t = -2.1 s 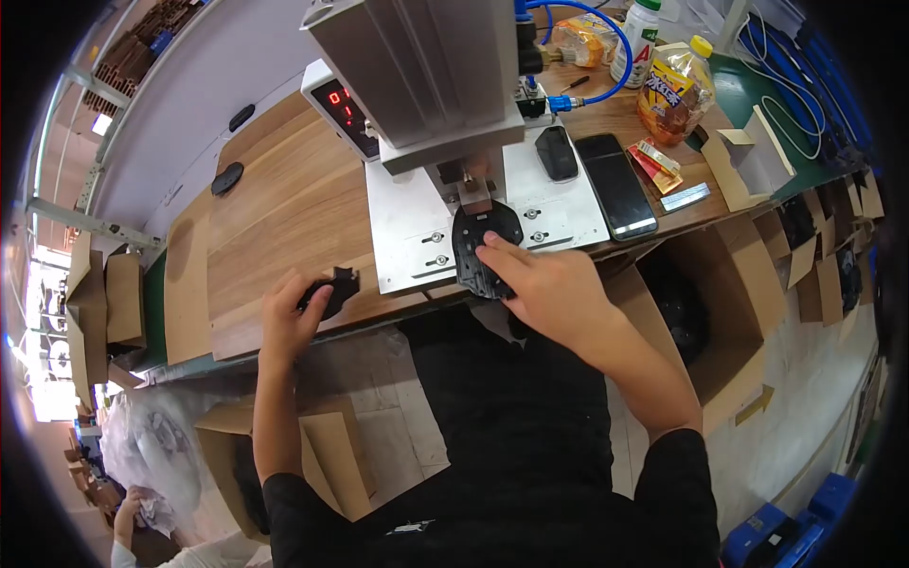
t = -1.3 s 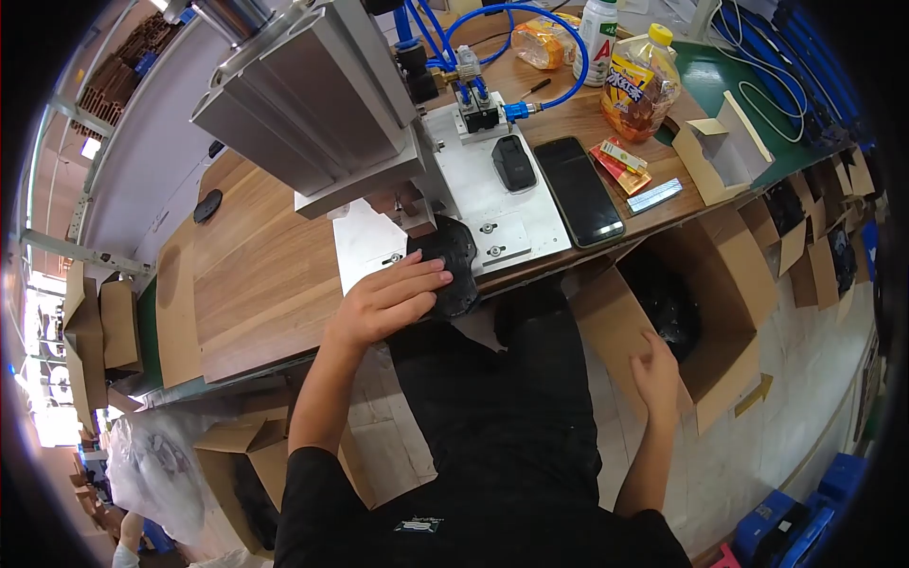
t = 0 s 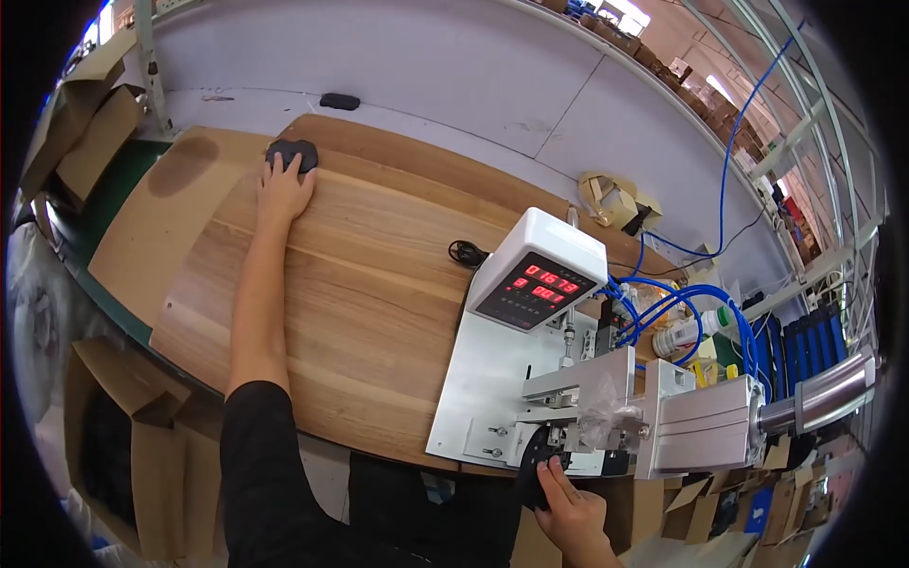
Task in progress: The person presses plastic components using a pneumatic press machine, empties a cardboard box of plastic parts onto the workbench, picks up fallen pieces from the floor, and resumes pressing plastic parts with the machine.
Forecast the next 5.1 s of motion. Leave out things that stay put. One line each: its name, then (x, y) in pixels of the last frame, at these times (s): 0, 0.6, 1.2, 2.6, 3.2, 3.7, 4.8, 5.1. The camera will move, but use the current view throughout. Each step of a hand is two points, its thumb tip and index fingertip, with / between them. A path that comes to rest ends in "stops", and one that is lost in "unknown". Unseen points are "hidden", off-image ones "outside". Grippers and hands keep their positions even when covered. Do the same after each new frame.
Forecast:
black plastic plate: (291, 156) (352, 197) (541, 467) (591, 485) (587, 484) (589, 484) hidden hidden
left hand: (309, 173)/(296, 153) (334, 186)/(302, 180) (470, 441)/(489, 442) (529, 483)/(542, 487) (532, 480)/(543, 488) (532, 481)/(543, 488) outside outside
right hand: (541, 506)/(538, 471) (532, 502)/(540, 468) (542, 503)/(563, 478) outside outside outside (559, 538)/(543, 531) (478, 538)/(468, 532)

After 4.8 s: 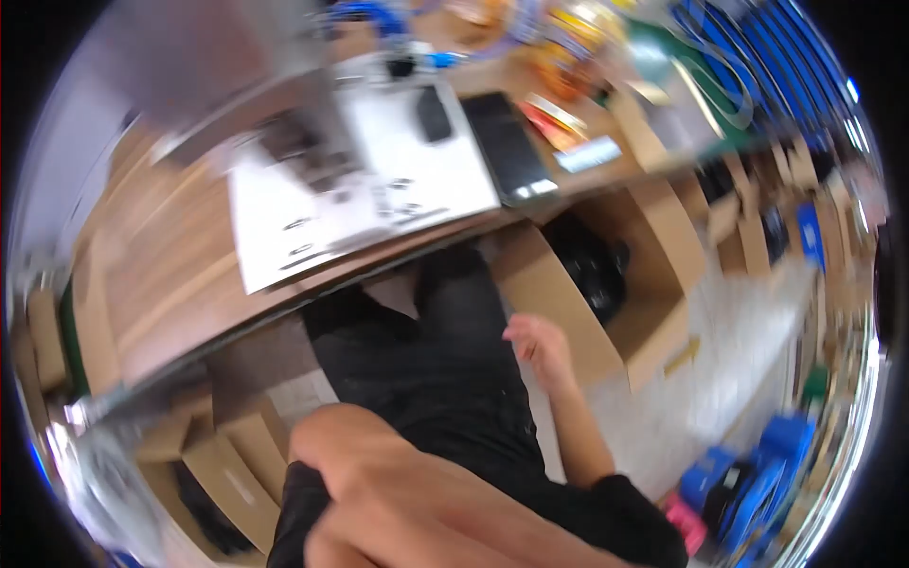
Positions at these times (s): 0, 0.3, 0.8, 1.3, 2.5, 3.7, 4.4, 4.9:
left hand: outside outside (304, 557)/(336, 554) unknown
right hand: (533, 320)/(512, 318) (432, 364)/(422, 361) (447, 306)/(446, 306) (382, 324)/(386, 318) (219, 299)/(232, 304) unknown

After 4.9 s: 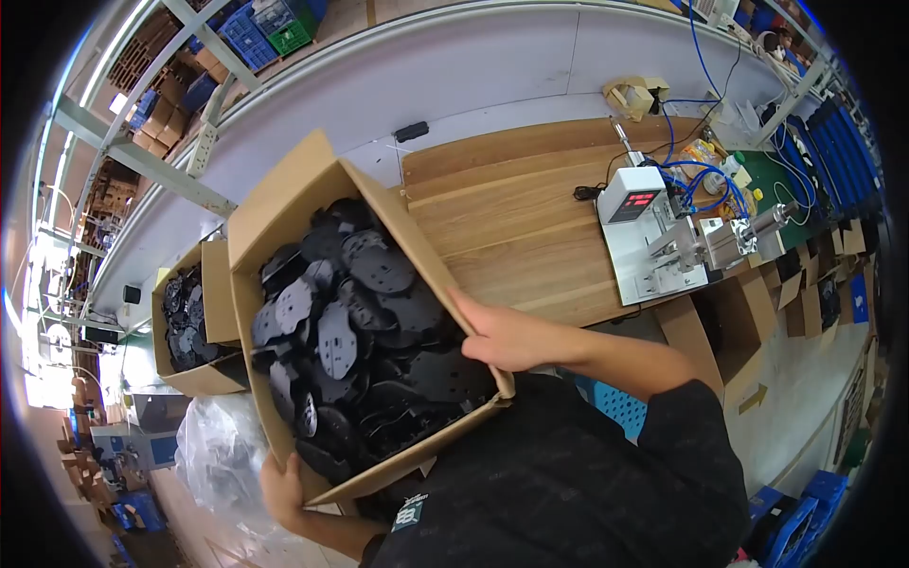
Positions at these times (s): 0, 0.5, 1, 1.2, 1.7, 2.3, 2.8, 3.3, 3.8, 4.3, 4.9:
large cardboard box with printed text: (362, 334) (404, 263) (416, 260) (413, 259) (396, 250) (423, 204) (406, 213) (398, 203) hidden hidden hidden
left hand: (292, 455)/(281, 444) (305, 387)/(321, 383) (332, 350)/(355, 335) (316, 350)/(339, 338) (294, 338)/(295, 334) (424, 305)/(385, 291) (340, 266)/(314, 255) (324, 240)/(311, 220) unknown
right hand: (465, 344)/(450, 288) (545, 288)/(529, 250) (544, 287)/(532, 252) (537, 289)/(526, 252) (518, 246)/(511, 242) (578, 230)/(557, 228) (577, 218)/(572, 216) (490, 236)/(484, 207) (545, 299)/(572, 267) (496, 297)/(495, 267) (521, 286)/(554, 255)

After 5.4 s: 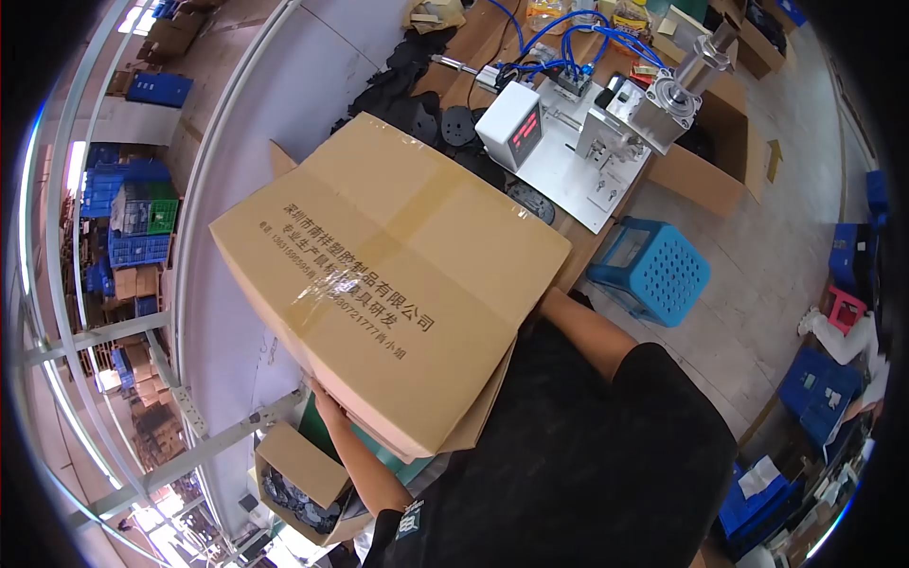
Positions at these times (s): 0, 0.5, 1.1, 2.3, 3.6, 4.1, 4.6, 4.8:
large cardboard box with printed text: (384, 291) (391, 290) (393, 288) (379, 295) (354, 306) (345, 317) (341, 332) (336, 339)
left hand: (309, 377)/(327, 368) (318, 384)/(331, 369) (319, 386)/(335, 367) (319, 409)/(328, 388) (309, 433)/(298, 421) (321, 458)/(297, 443) (321, 467)/(292, 449) (319, 472)/(291, 452)
right hand: (495, 310)/(484, 278) (491, 299)/(486, 267) (529, 338)/(512, 309) (496, 298)/(489, 288) (391, 296)/(402, 294) (353, 331)/(368, 326) (345, 364)/(361, 360) (349, 383)/(366, 379)

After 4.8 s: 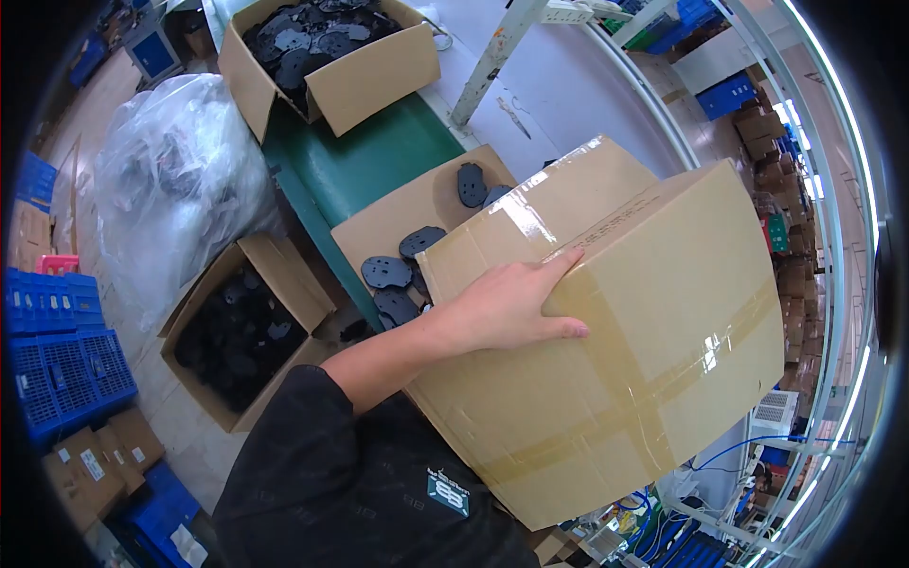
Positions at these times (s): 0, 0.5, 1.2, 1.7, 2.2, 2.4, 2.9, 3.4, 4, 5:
large cardboard box with printed text: (604, 341) (602, 330) (347, 311) (96, 410) (185, 405) (191, 388) (221, 367) stops
bunch of black plastic plates: hidden hidden hidden hidden hidden (412, 372) (412, 372) (415, 374) (408, 282) (409, 248)
left hand: (583, 336)/(575, 250) (547, 368)/(545, 249) (233, 500)/(209, 441) (166, 516)/(164, 490) (206, 478)/(219, 458) (198, 459)/(211, 445) (307, 409)/(310, 408) (339, 357)/(333, 335) (334, 352)/(328, 341) (316, 383)/(317, 380)
right hand: (543, 302)/(521, 302) (460, 292)/(439, 299) (206, 422)/(209, 419) (125, 443)/(134, 434) (231, 438)/(236, 435) (276, 408)/(278, 407) (409, 385)/(411, 383) (413, 374)/(417, 357) (398, 275)/(408, 266) (400, 240)/(409, 230)

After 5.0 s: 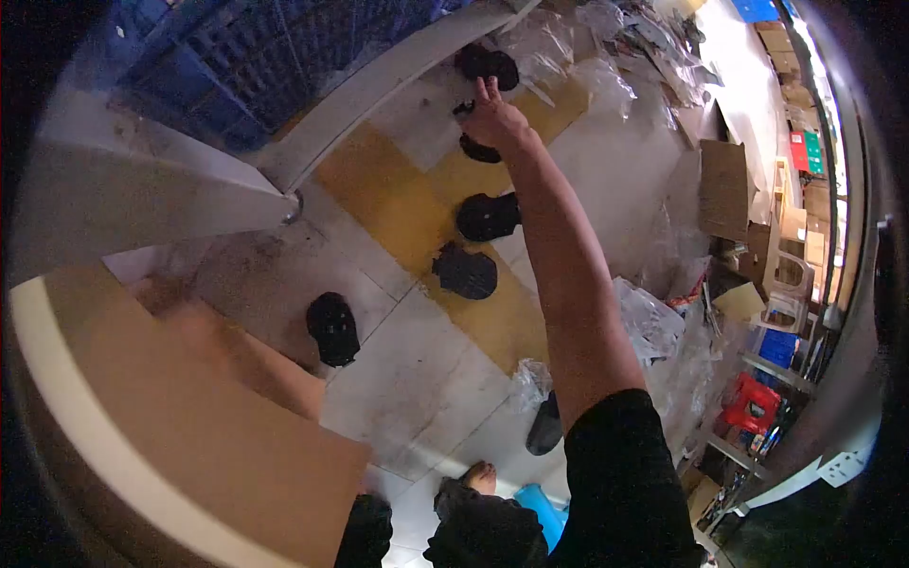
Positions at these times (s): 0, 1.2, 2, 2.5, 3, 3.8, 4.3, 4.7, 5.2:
bunch of black plastic plates: (480, 138) (509, 313) (460, 332) (426, 381) (321, 350) (437, 393) (422, 396) (425, 416) (441, 454)
black plastic plate: (487, 216) (487, 216) (432, 324) hidden hidden hidden hidden hidden hidden
black plastic plate: (464, 270) (464, 270) (464, 270) (417, 394) hidden hidden hidden hidden hidden
left hand: (333, 536)/(331, 520) outside outside outside outside outside outside outside outside
right hand: (456, 117)/(474, 91) (509, 316)/(512, 266) (445, 335)/(451, 286) (432, 386)/(410, 365) (317, 366)/(314, 296) (438, 416)/(429, 355) (450, 411)/(411, 392) (437, 434)/(407, 404) (456, 483)/(443, 443)

